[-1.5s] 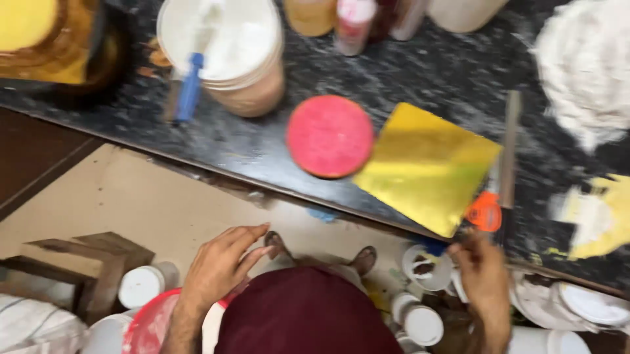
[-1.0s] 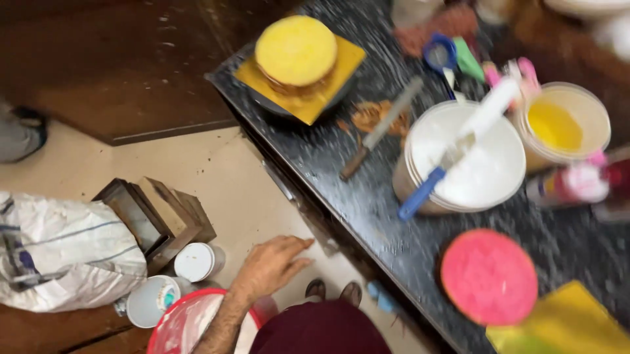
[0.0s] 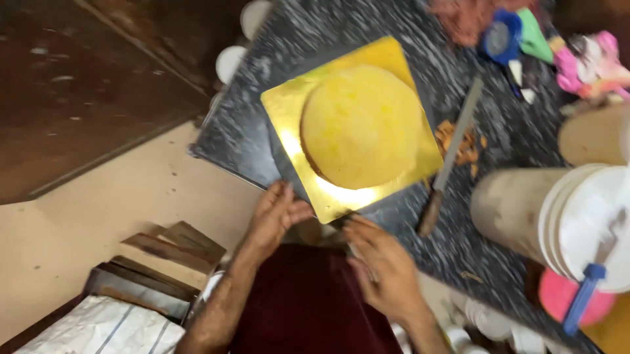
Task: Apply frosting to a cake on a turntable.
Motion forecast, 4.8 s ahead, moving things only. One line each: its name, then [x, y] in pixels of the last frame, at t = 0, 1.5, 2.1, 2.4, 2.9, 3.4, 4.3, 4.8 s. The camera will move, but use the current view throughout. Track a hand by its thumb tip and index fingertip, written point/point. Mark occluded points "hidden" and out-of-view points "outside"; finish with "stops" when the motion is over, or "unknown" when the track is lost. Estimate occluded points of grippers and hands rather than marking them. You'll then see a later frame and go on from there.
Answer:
yellow cake on gold board: [358, 127] [353, 134] [343, 139] [339, 136] [256, 60] outside [347, 9] [347, 9]
left hand: [290, 191]/[302, 187] [281, 175]/[289, 169] [289, 204]/[278, 186] [272, 179]/[279, 171] [171, 104]/[185, 87] [252, 8]/outside unknown
right hand: [354, 255]/[350, 229] [371, 212]/[402, 178] [429, 226]/[452, 204] [383, 215]/[392, 199] [406, 224]/[418, 210] [396, 276]/[411, 273] outside outside

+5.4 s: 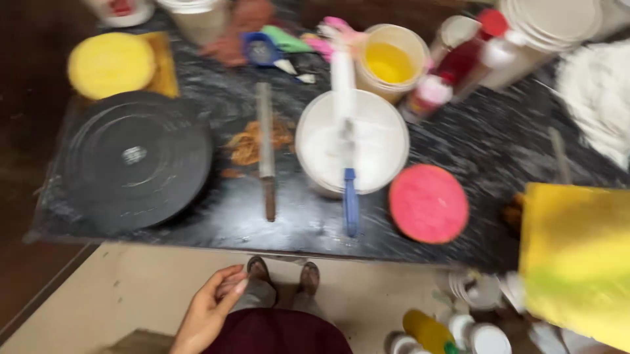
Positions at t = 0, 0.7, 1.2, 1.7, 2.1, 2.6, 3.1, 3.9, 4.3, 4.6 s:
square gold cake board: [218, 164] [158, 165] [184, 169] stops
pink round cake: [428, 204] [428, 204] [428, 204] [428, 204] [428, 204] [444, 211] [431, 267] [173, 170] [174, 156] [183, 159]
long wooden-handled knife: [267, 152] [267, 152] [287, 164] [336, 282] [497, 323] [439, 264] [430, 328] [234, 223] [238, 202] [247, 205]
left hand: [241, 287]/[241, 269] [77, 217]/[103, 209] [117, 243]/[133, 234] [272, 265]/[278, 259] [396, 226]/[382, 208] [422, 206]/[395, 194] [407, 257]/[392, 241] [127, 180]/[128, 165] [147, 170]/[110, 163] [145, 173]/[104, 166]

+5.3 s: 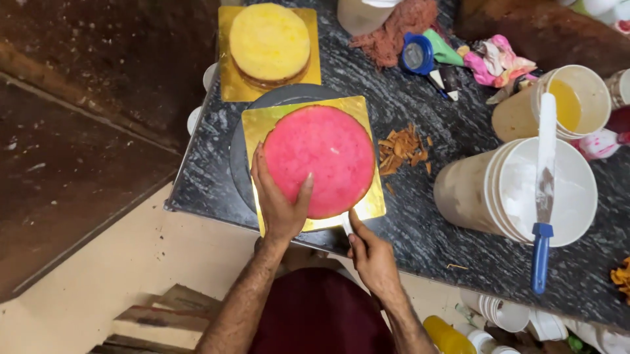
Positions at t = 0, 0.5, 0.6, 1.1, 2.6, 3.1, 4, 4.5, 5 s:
square gold cake board: [313, 165] [313, 165] [313, 165] [313, 165] [299, 156] [294, 155] [290, 158] [288, 155] [285, 157]
pink round cake: [318, 161] [312, 161] [312, 161] [302, 153] [299, 153] [296, 152] [292, 155] [290, 153] [288, 153]
long wooden-handled knife: [348, 224] [442, 264] [420, 252] [365, 224] [358, 167] [361, 197] [350, 173] [358, 207] [347, 183]
dark grey cake turntable: [303, 156] [303, 156] [303, 156] [303, 156] [292, 148] stops
left hand: [311, 178]/[261, 147] [359, 169]/[338, 123] [362, 170]/[341, 126] [356, 155]/[356, 130] [355, 153]/[353, 128] [353, 154]/[353, 130] [351, 153]/[349, 127] [345, 147]/[343, 121] [346, 152]/[343, 128]
right hand: [354, 238]/[356, 212] [454, 329]/[451, 301] [423, 304]/[424, 279] [357, 269]/[368, 239] [358, 222]/[363, 196] [359, 236]/[365, 213] [352, 216]/[358, 194] [355, 251]/[362, 221] [349, 223]/[354, 199]

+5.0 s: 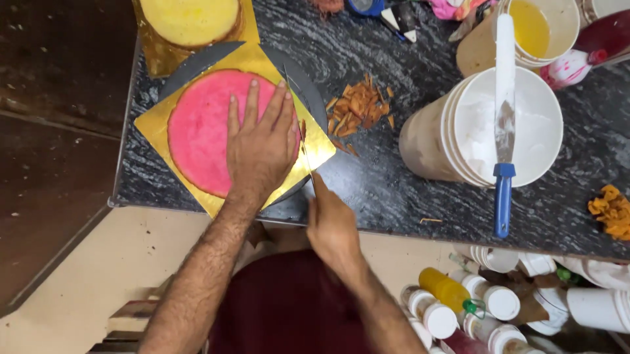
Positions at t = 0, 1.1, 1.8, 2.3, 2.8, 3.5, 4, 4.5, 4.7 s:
square gold cake board: [234, 137] [234, 136] [237, 132] [233, 131] [230, 123] [223, 125] [231, 129] [230, 127] [235, 126]
pink round cake: [232, 133] [230, 131] [229, 128] [225, 129] [223, 120] [219, 122] [226, 123] stops
long wooden-handled knife: [305, 155] [303, 155] [306, 154] [299, 143] [333, 160] [296, 159] [332, 155] [301, 151] [301, 144]
left hand: [296, 123]/[288, 95] [292, 119]/[283, 91] [289, 117]/[279, 87] [288, 115]/[278, 88] [285, 122]/[282, 94] [283, 107]/[274, 78] [285, 108]/[277, 78] [291, 109]/[280, 80] [290, 116]/[284, 85]
right hand: [313, 199]/[316, 172] [310, 193]/[313, 166] [314, 202]/[316, 171] [309, 188]/[312, 157] [333, 203]/[338, 175] [304, 205]/[307, 171] [326, 199]/[333, 171] [308, 195]/[311, 165] [304, 185]/[308, 159]

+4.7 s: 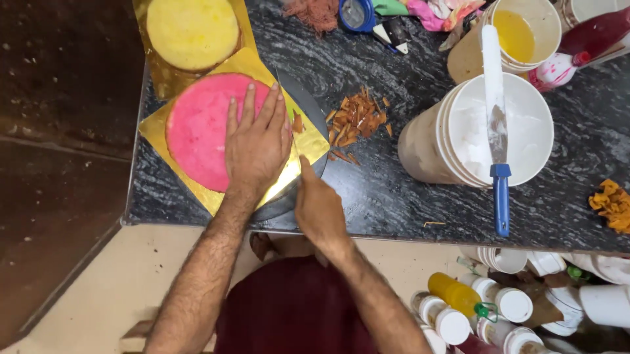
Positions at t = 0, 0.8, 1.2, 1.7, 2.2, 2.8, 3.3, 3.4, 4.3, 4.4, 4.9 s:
pink round cake: [227, 132] [224, 129] [221, 122] [228, 127] [226, 119] [230, 121] [230, 126] [232, 121] [231, 122] [234, 120] [236, 122]
long wooden-handled knife: [297, 149] [296, 152] [313, 168] [294, 140] [317, 165] [299, 148] [321, 155] [315, 152] [318, 145] [312, 153] [302, 155]
dark grey cake turntable: [246, 142] [242, 140] [241, 135] [244, 145] [239, 139] [238, 140] [236, 144] [235, 140] stops
left hand: [285, 124]/[278, 95] [282, 116]/[273, 88] [281, 116]/[276, 89] [284, 111]/[275, 83] [282, 114]/[278, 87] [285, 108]/[276, 79] [282, 106]/[277, 78] [283, 104]/[276, 74] [282, 102]/[276, 74] [286, 102]/[278, 73] [290, 114]/[286, 85]
right hand: [303, 189]/[305, 164] [307, 195]/[307, 167] [319, 209]/[323, 181] [304, 180]/[306, 153] [320, 204]/[325, 173] [305, 190]/[309, 159] [320, 194]/[326, 164] [316, 199]/[322, 169] [318, 192]/[325, 161] [313, 200]/[320, 168] [306, 193]/[310, 164]

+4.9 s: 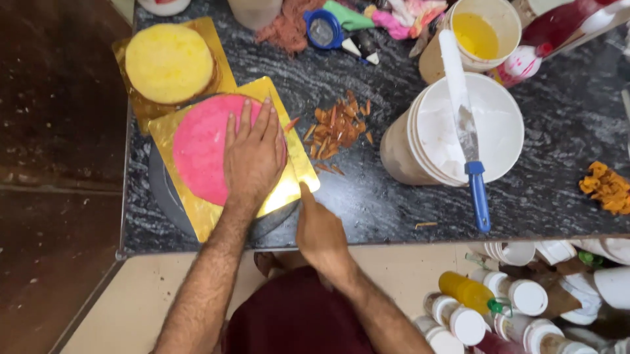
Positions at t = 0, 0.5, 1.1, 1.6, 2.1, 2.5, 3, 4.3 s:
long wooden-handled knife: [295, 172] [303, 178] [293, 166] [297, 189] [292, 168] [306, 187] [300, 181] [309, 199]
dark grey cake turntable: [227, 165] [223, 166] [225, 168] [220, 168] [221, 172] [222, 170] [219, 163] [215, 162]
left hand: [279, 136]/[272, 110] [273, 134]/[266, 109] [281, 142]/[275, 115] [277, 140]/[270, 113] [280, 145]/[274, 118] [279, 143]/[271, 115] [283, 145]/[276, 120] [280, 148]/[274, 126]
right hand: [302, 208]/[304, 180] [311, 221]/[313, 189] [301, 208]/[303, 180] [306, 231]/[309, 199] [301, 207]/[300, 181] [315, 226]/[317, 195] [307, 217]/[307, 187] [317, 239]/[317, 221]

